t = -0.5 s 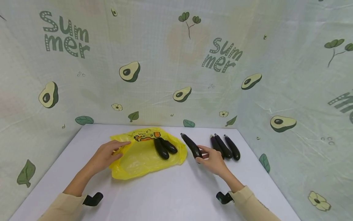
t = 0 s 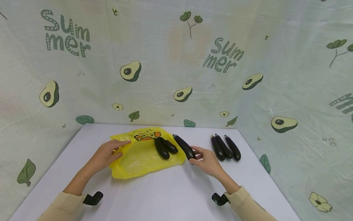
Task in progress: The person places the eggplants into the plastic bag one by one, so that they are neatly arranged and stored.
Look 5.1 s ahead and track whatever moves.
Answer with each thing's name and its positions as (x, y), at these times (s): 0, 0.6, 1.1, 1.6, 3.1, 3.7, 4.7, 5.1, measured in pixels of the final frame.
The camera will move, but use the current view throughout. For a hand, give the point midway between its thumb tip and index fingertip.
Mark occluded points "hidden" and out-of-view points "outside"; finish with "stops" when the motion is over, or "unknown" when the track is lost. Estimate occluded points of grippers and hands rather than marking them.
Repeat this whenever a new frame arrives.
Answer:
dark purple eggplant: (185, 147) (174, 151) (169, 152) (167, 152) (157, 154) (156, 154) (155, 152) (154, 151)
right hand: (191, 156) (179, 158) (174, 159) (171, 159) (160, 159) stops

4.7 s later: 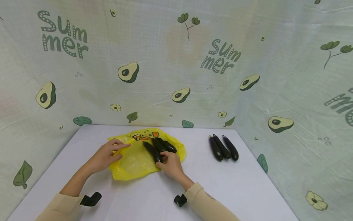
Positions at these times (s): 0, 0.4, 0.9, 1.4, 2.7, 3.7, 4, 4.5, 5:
right hand: (158, 161) (158, 160) (156, 159) (156, 158) (168, 156) (214, 148) (217, 149) (218, 152) (218, 154)

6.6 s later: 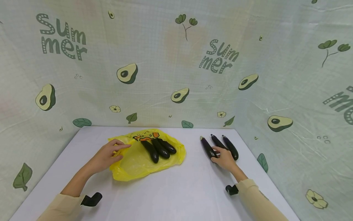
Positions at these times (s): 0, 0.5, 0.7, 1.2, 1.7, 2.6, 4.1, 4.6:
dark purple eggplant: (208, 150) (208, 149) (208, 149) (202, 146) (197, 145) (182, 148) (158, 154) (153, 153)
right hand: (214, 155) (213, 155) (213, 155) (208, 152) (203, 152) (189, 155) (164, 160) (158, 160)

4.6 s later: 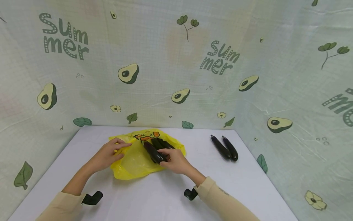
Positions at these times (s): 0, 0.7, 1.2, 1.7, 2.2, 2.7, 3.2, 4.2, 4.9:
dark purple eggplant: (153, 153) (150, 154) (146, 156) (144, 155) stops
right hand: (158, 160) (153, 162) (148, 163) (147, 162) (146, 163) (146, 163) (146, 162) (146, 160) (150, 162)

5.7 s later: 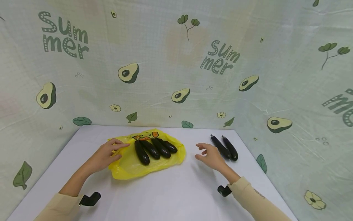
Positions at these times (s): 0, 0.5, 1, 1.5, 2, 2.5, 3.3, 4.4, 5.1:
dark purple eggplant: (221, 147) (221, 147) (220, 146) (221, 146) (219, 147) (215, 149) (215, 149) (206, 147) (192, 147)
right hand: (197, 152) (217, 149) (223, 149) (223, 151) (223, 154) (222, 157) (223, 157) (213, 155) (199, 156)

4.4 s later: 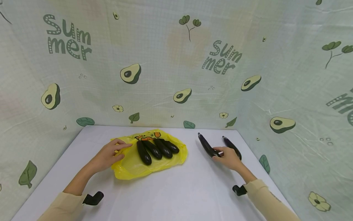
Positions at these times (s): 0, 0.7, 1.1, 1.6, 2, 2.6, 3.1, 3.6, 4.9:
dark purple eggplant: (207, 147) (194, 147) (186, 148) (179, 150) (172, 153) (159, 154) (152, 155) (146, 156) (140, 157)
right hand: (215, 155) (201, 156) (194, 157) (186, 159) (178, 161) (166, 164) (157, 165) (150, 165) (144, 165)

